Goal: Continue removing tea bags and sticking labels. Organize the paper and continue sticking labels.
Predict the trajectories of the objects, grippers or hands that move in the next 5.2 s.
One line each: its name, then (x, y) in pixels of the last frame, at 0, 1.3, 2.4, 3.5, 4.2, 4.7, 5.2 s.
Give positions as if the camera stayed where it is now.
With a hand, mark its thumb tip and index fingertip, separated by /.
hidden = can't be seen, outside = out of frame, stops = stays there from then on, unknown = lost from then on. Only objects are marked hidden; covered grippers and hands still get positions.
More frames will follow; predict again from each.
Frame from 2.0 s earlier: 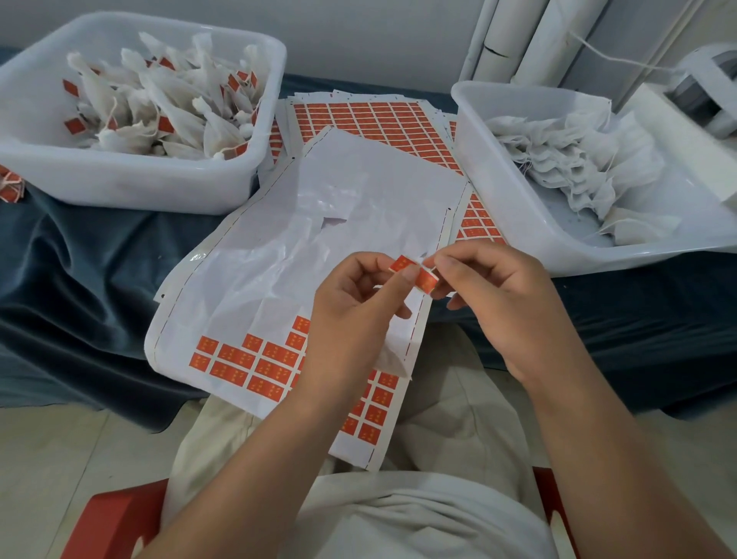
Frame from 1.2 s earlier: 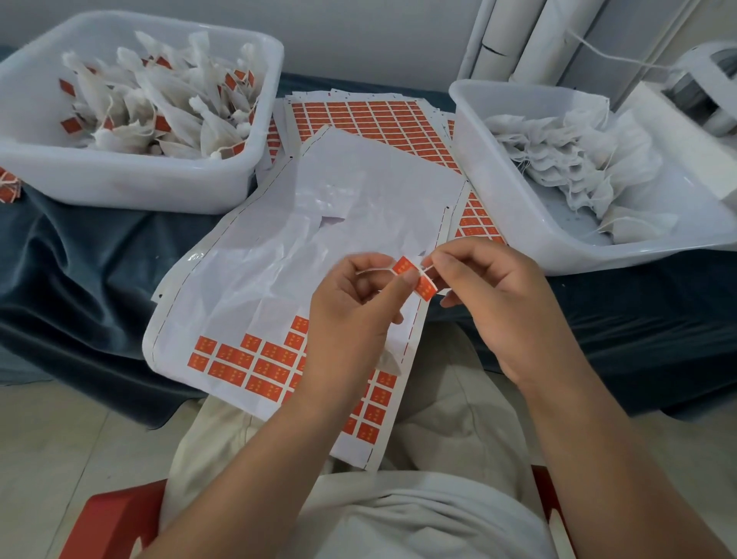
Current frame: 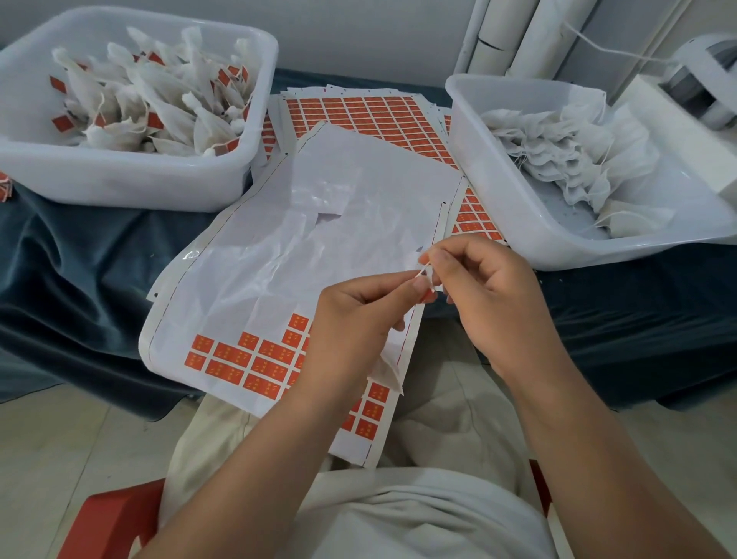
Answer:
white tea bag: (386, 371) (259, 194) hidden hidden hidden hidden hidden
red label: (426, 280) (288, 98) hidden hidden hidden hidden hidden
white tea bag: (637, 217) (637, 217) (637, 217) (618, 203) (416, 289) (404, 277) (410, 278)
partly used sheet of red labels: (311, 279) (327, 273) (343, 272) (320, 268) stops
left hand: (419, 273)/(429, 271) (278, 98)/(287, 105) (366, 203)/(357, 220) (395, 287)/(382, 246) (458, 317)/(425, 238) (407, 267)/(425, 292) (423, 266)/(433, 282)
right hand: (438, 250)/(422, 256) (438, 252)/(425, 296) (415, 274)/(440, 303) (626, 179)/(635, 191) (415, 239)/(407, 272) (444, 241)/(447, 290) (460, 228)/(459, 278)

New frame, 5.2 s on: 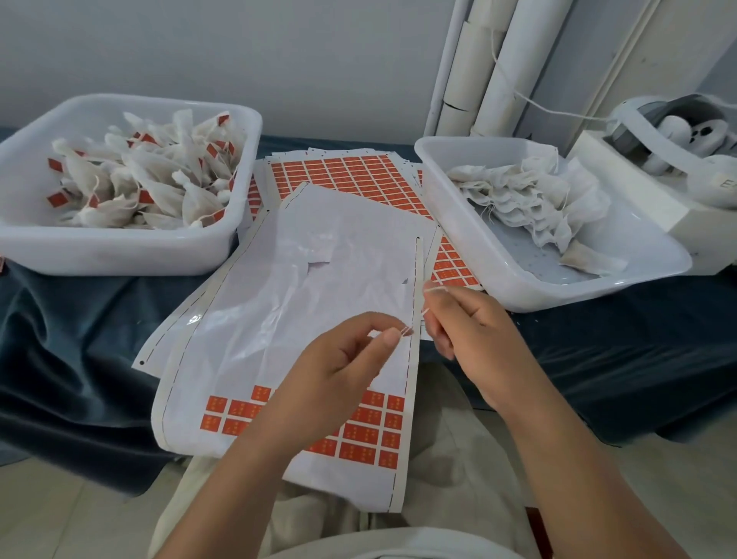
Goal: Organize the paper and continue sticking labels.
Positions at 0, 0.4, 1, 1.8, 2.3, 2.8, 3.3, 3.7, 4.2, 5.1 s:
white tea bag: (386, 337) (397, 339) (377, 389) (350, 361) (338, 350) (378, 384) (340, 368) (334, 375) (334, 397) (332, 387)
left hand: (396, 326)/(409, 338) (394, 331)/(404, 361) (402, 351)/(404, 371) (363, 299)/(388, 299) (345, 294)/(372, 294) (386, 358)/(368, 398) (366, 329)/(381, 340) (371, 336)/(371, 377) (378, 338)/(371, 367) (365, 323)/(377, 365)
right hand: (429, 287)/(433, 333) (431, 276)/(433, 325) (426, 293)/(420, 316) (393, 307)/(373, 326) (393, 318)/(392, 315) (373, 342)/(379, 350) (388, 326)/(377, 332) (387, 333)/(379, 340) (398, 344)/(384, 361) (392, 338)/(393, 343)

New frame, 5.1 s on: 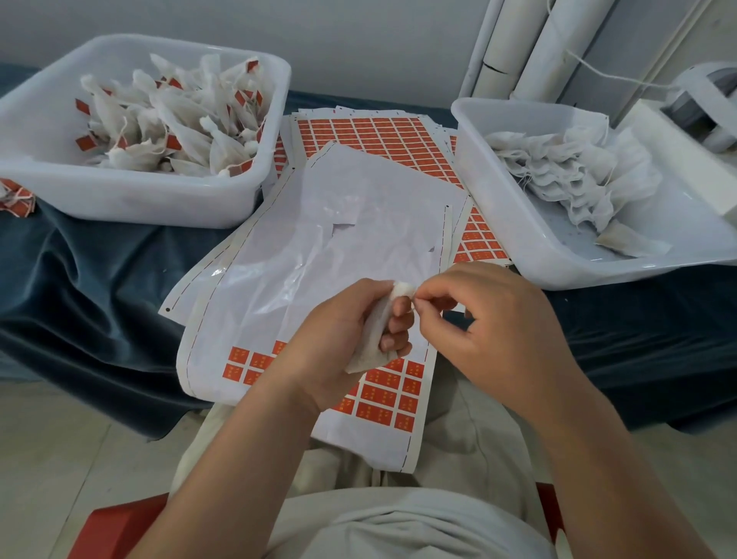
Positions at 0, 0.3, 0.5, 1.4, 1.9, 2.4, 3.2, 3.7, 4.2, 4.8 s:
white tea bag: (375, 332) (415, 305) (422, 310) (385, 287) (379, 280) (396, 275) (468, 392) hidden hidden hidden
partly used sheet of red labels: (325, 292) (325, 292) (325, 292) (325, 292) (325, 292) (325, 292) (338, 287) (347, 272) (352, 278) (348, 278)
left hand: (394, 284)/(406, 326) (406, 282)/(418, 337) (411, 283)/(419, 332) (408, 269)/(410, 303) (403, 261)/(409, 289) (394, 265)/(417, 298) (392, 332)/(386, 287) (400, 287)/(378, 265) (390, 287)/(384, 303) (367, 278)/(367, 301)
right hand: (421, 302)/(421, 306) (430, 313)/(431, 325) (434, 309)/(429, 326) (437, 303)/(431, 325) (409, 276)/(399, 311) (437, 282)/(457, 318) (414, 338)/(400, 347) (420, 288)/(399, 286) (404, 294)/(390, 299) (410, 294)/(392, 297)

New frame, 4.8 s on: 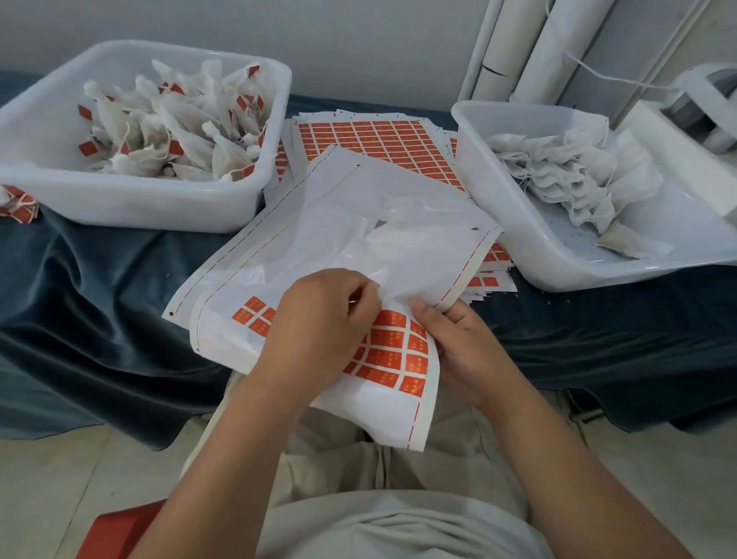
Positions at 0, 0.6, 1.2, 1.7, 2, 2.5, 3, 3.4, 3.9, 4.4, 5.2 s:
white tea bag: hidden (525, 353) (444, 360) (421, 342) (391, 347) (397, 360) (390, 364) (384, 367) (377, 371) (370, 371) (370, 375)
red label: hidden (370, 272) (407, 293) (371, 263) (397, 277) (418, 298) (422, 302) (414, 306) (409, 297) (410, 305) (406, 302)
partly used sheet of red labels: (351, 282) (353, 307) stops
left hand: (370, 282)/(370, 305) (343, 258)/(372, 271) (393, 276)/(407, 287) (345, 257)/(362, 260) (373, 268)/(394, 278) (406, 284)/(417, 298) (406, 284)/(420, 310) (397, 292)/(402, 308) (397, 270)/(418, 296) (378, 265)/(412, 299) (393, 298)/(418, 317)
right hand: (413, 298)/(395, 300) (496, 276)/(505, 307) (416, 291)/(412, 307) (411, 295)/(397, 254) (409, 297)/(392, 268) (427, 279)/(420, 267) (431, 279)/(423, 268) (427, 287)/(419, 276) (423, 288)/(410, 279) (430, 281)/(418, 263) (438, 274)/(429, 248)

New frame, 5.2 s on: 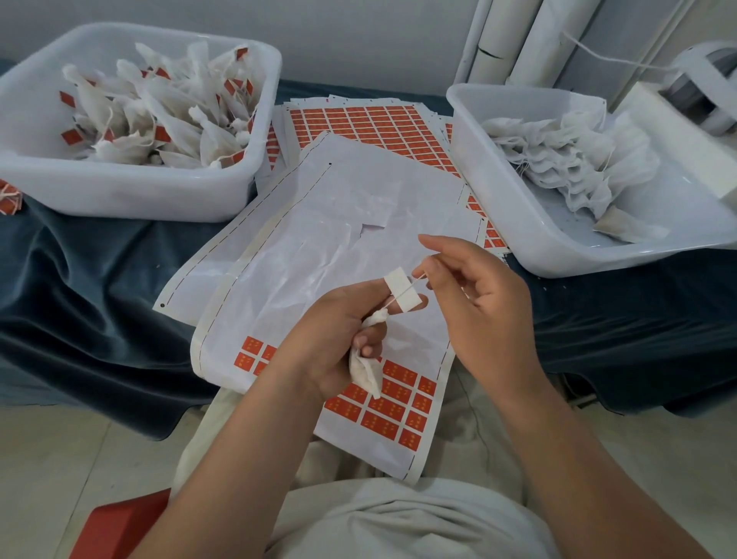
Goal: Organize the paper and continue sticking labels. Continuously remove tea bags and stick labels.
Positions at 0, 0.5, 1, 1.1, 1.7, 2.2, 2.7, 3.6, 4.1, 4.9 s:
white tea bag: (366, 363) (363, 365) (364, 365) (366, 362) (373, 361) (374, 357) (368, 342) (139, 58) stops
red label: (402, 289) (401, 294) (411, 299) (409, 296) (406, 273) (400, 268) (396, 276) (141, 46) stops
left hand: (388, 285)/(414, 304) (396, 276)/(409, 300) (400, 276)/(409, 294) (397, 274)/(406, 281) (406, 270)/(412, 269) (399, 267)/(415, 250) (384, 255)/(390, 266) outside (393, 285)/(393, 291) (406, 317)/(409, 313)
right hand: (433, 259)/(424, 233) (418, 260)/(403, 279) (419, 265)/(407, 281) (418, 259)/(401, 279) (414, 252)/(369, 290) (410, 265)/(386, 294) (408, 284)/(391, 306) (396, 291)/(385, 322) (438, 251)/(432, 259) (655, 210)/(657, 219)

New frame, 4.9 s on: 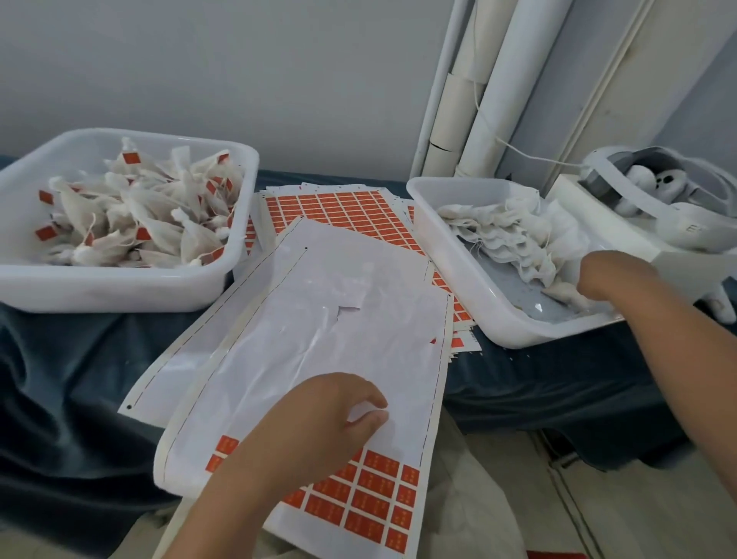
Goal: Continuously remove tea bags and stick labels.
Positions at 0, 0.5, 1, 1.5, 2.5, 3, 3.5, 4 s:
white tea bag: (572, 296) (543, 259) (394, 381) (389, 389) (378, 415) (376, 396) (375, 364) (373, 438)
left hand: (384, 403)/(387, 397) (385, 400)/(391, 393) (425, 387)/(417, 362) (422, 375)/(401, 364) (399, 393)/(404, 430) (390, 353)/(427, 365) (374, 365)/(369, 409) (390, 404)/(376, 452)
right hand: (593, 282)/(596, 291) (562, 235)/(560, 239) (400, 359)/(396, 369) (412, 353)/(399, 355) (470, 312)/(456, 319) (399, 353)/(389, 365) (390, 378)/(393, 392) (390, 387)/(384, 390)

